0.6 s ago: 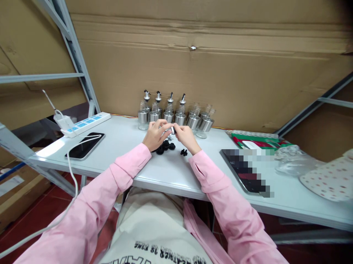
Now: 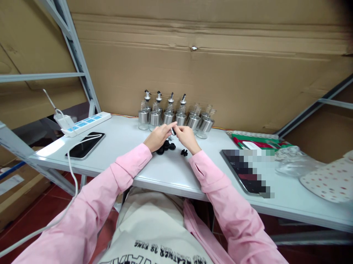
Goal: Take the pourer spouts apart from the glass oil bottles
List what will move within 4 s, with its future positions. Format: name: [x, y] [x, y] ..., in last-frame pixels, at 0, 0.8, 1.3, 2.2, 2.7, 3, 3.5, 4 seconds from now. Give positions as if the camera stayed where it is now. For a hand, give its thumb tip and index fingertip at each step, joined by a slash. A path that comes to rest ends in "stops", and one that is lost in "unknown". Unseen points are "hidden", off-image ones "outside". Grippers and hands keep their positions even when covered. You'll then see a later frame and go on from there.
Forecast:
silver pourer spout top: [172, 131] [170, 124] [163, 126] [169, 128] [166, 126] [163, 127] [159, 122] [160, 129]
black ribbed stopper: [174, 131] [172, 124] [167, 125] [173, 128] [169, 127] [167, 128] [170, 124] [172, 124]
left hand: [170, 133]/[175, 125] [166, 122]/[165, 129] [164, 117]/[159, 130] [167, 129]/[167, 128] [164, 122]/[162, 126] [162, 120]/[161, 131] [157, 119]/[155, 127] [160, 129]/[159, 129]
right hand: [174, 125]/[177, 136] [173, 121]/[173, 127] [168, 127]/[168, 126] [172, 123]/[170, 131] [169, 126]/[169, 130] [168, 130]/[168, 128] [171, 127]/[169, 124] [174, 127]/[171, 122]

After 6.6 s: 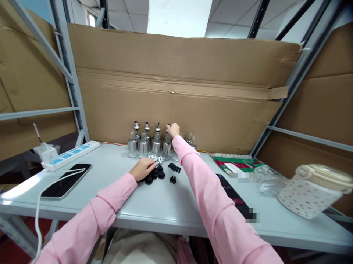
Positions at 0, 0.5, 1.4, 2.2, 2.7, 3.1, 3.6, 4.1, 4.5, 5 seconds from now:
glass oil bottle with steel sleeve: [168, 140] [170, 136] [159, 161] [154, 168] [159, 167] [153, 159] [169, 147] [170, 146] [170, 144] [167, 145]
silver and black pourer spout: [168, 128] [174, 123] [162, 136] [170, 139] [168, 136] [162, 140] [181, 130] [179, 135] [175, 138] [178, 134]
left hand: [158, 164]/[154, 170] [156, 160]/[156, 160] [166, 172]/[161, 157] [147, 179]/[163, 176] [157, 182]/[167, 170] [157, 170]/[162, 161] [159, 163]/[160, 156] [159, 165]/[162, 158] stops
right hand: [168, 126]/[169, 127] [173, 121]/[171, 121] [147, 129]/[157, 140] [168, 112]/[171, 130] [174, 116]/[175, 130] [149, 142]/[154, 140] [172, 130]/[175, 132] [173, 134]/[174, 136] [169, 138]/[170, 139] [175, 132]/[174, 131]

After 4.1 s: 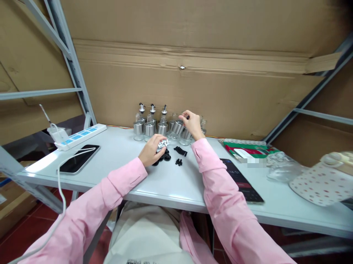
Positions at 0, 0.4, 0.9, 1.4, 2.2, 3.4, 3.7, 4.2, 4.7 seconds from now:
silver and black pourer spout: [187, 117] [182, 120] [186, 117] hidden hidden hidden [196, 160] [182, 154] [177, 147]
left hand: [165, 147]/[167, 141] [165, 148]/[167, 141] [164, 148]/[166, 141] [164, 148]/[167, 142] [184, 186]/[189, 180] [190, 194]/[197, 183] [191, 193]/[195, 184] [183, 160]/[179, 151] [175, 153]/[176, 146]
right hand: [180, 117]/[181, 119] [175, 121]/[176, 122] [183, 114]/[181, 114] [190, 118]/[186, 118] [188, 122]/[184, 124] unknown

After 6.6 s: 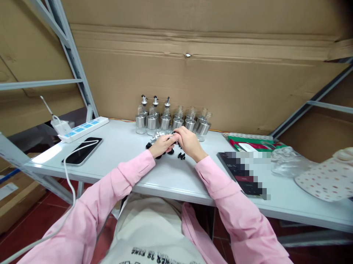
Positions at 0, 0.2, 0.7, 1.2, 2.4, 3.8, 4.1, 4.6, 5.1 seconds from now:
silver and black pourer spout: [175, 139] [176, 140] [177, 145] [169, 135] [166, 136] [165, 137] [165, 137] [170, 143] [169, 139]
small black spout cap: [175, 132] [175, 132] [185, 128] [195, 123] [191, 144] [189, 146] [190, 145] hidden hidden
left hand: [180, 134]/[174, 144] [181, 135]/[175, 144] [183, 139]/[178, 149] [176, 140]/[171, 139] [170, 138]/[164, 140] [170, 139]/[164, 142] [171, 139]/[165, 141] [175, 150]/[169, 146] [172, 143]/[169, 139]
right hand: [175, 134]/[172, 134] [175, 134]/[173, 135] [178, 135]/[179, 141] [190, 123]/[192, 132] [193, 147]/[192, 148] [190, 144]/[188, 145] [191, 142]/[189, 144] [173, 137]/[173, 140] [175, 137]/[178, 141]

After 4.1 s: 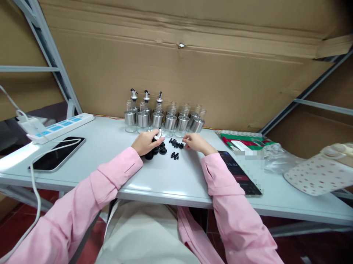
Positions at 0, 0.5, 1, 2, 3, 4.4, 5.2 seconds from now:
silver and black pourer spout: [157, 136] [162, 142] [161, 138] [163, 140] [164, 143] [162, 141] [162, 140]
small black spout plug: hidden hidden hidden hidden hidden [172, 138] [177, 150]
left hand: [163, 138]/[157, 140] [168, 150]/[161, 145] [165, 142]/[162, 137] [168, 146]/[165, 138] [168, 145]/[170, 142] [168, 143]/[168, 138] [167, 143]/[167, 138]
right hand: [184, 140]/[183, 143] [166, 136]/[166, 139] [168, 135]/[171, 140] [169, 136]/[170, 139] [171, 131]/[175, 141] [171, 140]/[171, 141] [177, 149]/[178, 154]

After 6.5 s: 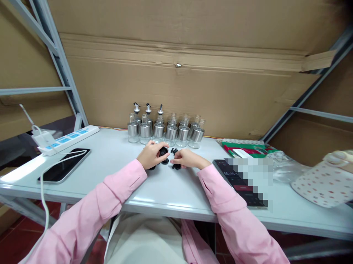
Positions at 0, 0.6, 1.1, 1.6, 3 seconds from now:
silver and black pourer spout: [163, 151] [164, 152] [163, 152] [163, 148] [169, 146]
left hand: [169, 154]/[168, 149] [169, 154]/[168, 150] [168, 154]/[168, 150] [167, 152]/[168, 143] [166, 147]/[166, 144]
right hand: [171, 163]/[177, 164] [174, 162]/[176, 165] [174, 162]/[174, 164] [165, 151]/[165, 152] [170, 142]/[170, 149]

